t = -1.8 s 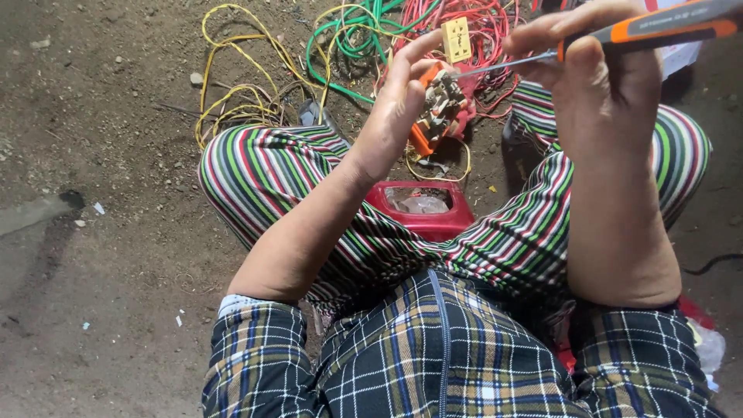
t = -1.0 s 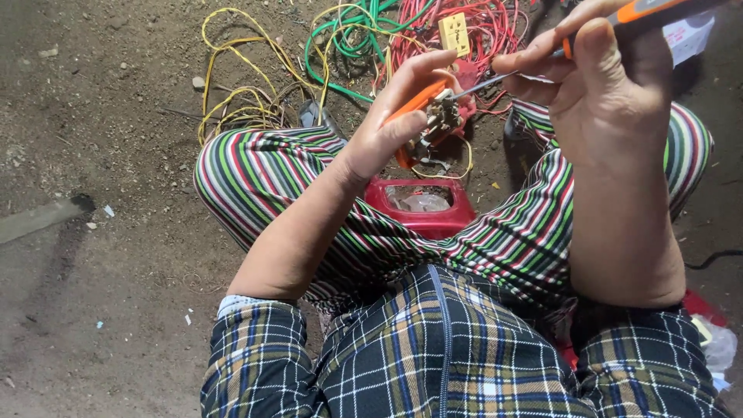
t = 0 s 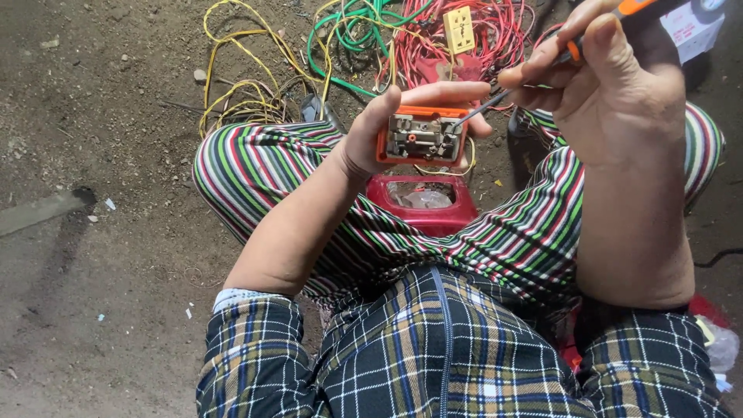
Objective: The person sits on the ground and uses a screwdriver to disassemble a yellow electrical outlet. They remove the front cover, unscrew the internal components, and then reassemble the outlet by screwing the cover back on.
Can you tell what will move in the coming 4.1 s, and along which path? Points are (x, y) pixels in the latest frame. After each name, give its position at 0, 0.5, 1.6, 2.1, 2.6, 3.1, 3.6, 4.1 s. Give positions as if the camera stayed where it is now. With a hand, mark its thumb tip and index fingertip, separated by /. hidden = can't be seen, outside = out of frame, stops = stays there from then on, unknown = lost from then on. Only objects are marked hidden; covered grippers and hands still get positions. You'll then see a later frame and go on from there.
orange outlet base with metal contacts: (424, 136) (422, 135) (427, 122) (429, 122) (430, 117) (431, 111) stops
orange and black screwdriver: (592, 37) (590, 36) (610, 95) (605, 105) (606, 92) (564, 124) (550, 118) (560, 101)
left hand: (396, 89)/(483, 90) (395, 92)/(482, 95) (403, 84)/(470, 80) (390, 79)/(468, 77) (383, 78)/(466, 71) (404, 87)/(460, 61) (372, 70)/(448, 54) (385, 75)/(456, 58)
right hand: (618, 31)/(575, 31) (622, 32)/(579, 31) (538, 111)/(536, 90) (531, 115)/(545, 88) (542, 95)/(536, 79) (494, 120)/(500, 100) (491, 113)/(493, 95) (497, 95)/(492, 87)

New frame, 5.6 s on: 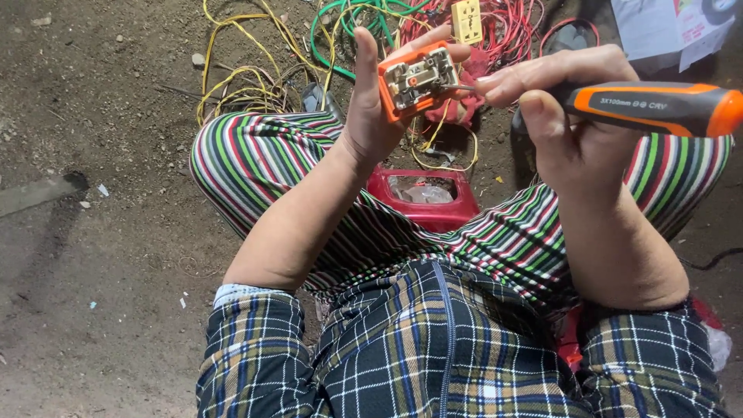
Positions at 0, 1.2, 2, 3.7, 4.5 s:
orange outlet base with metal contacts: (419, 81) (419, 82) (420, 84) (332, 41) outside
orange and black screwdriver: (592, 100) (610, 79) (601, 81) (549, 22) (486, 28)
yellow outlet cover: (467, 21) (467, 21) (467, 21) (467, 21) (472, 3)
left hand: (354, 40)/(446, 27) (354, 36)/(449, 34) (357, 37)/(449, 33) (203, 19)/(355, 7) outside
right hand: (529, 100)/(534, 73) (558, 85)/(561, 54) (535, 90)/(541, 60) outside (467, 47)/(489, 37)

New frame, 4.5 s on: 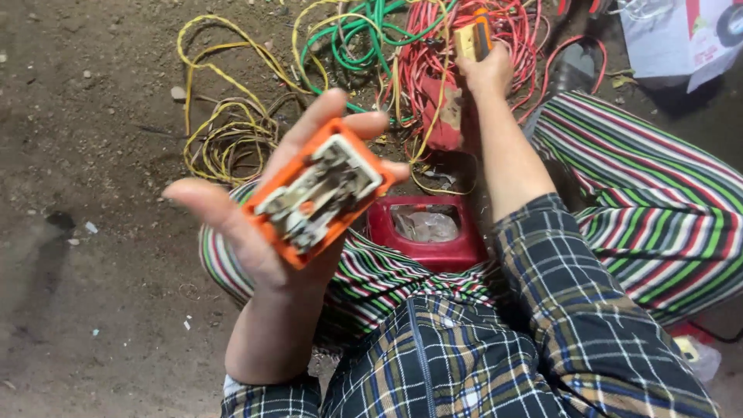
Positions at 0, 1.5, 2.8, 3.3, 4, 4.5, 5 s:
orange outlet base with metal contacts: (318, 193) (410, 292) (414, 290) (401, 311) (402, 295) (399, 296) (395, 287)
orange and black screwdriver: (483, 41) (504, 232) (514, 258) (519, 256) (683, 305) (675, 313) (663, 321)
yellow outlet cover: (469, 43) hidden outside outside outside outside outside
left hand: (173, 201)/(338, 100) (349, 279)/(482, 255) (357, 253)/(472, 230) (398, 289)/(467, 259) (410, 296)/(482, 207) (406, 295)/(482, 213) (407, 292)/(479, 202)
right hand: (462, 62)/(486, 49) (495, 259)/(477, 201) (469, 286)/(471, 234) (485, 285)/(482, 227) (716, 340)/(703, 273) (699, 341)/(693, 288) (663, 348)/(676, 290)

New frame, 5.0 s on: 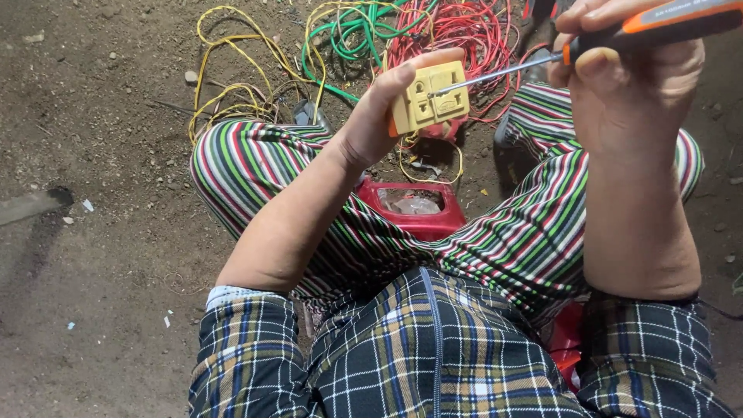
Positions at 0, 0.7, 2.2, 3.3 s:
orange and black screwdriver: (592, 46) (587, 34) (569, 31) (559, 29)
left hand: (409, 74)/(464, 51) (410, 74)/(464, 53) (420, 73)/(456, 56) (410, 61)/(443, 51)
right hand: (594, 64)/(596, 19) (582, 62)/(591, 15) (660, 15)/outside (674, 6)/(662, 23)

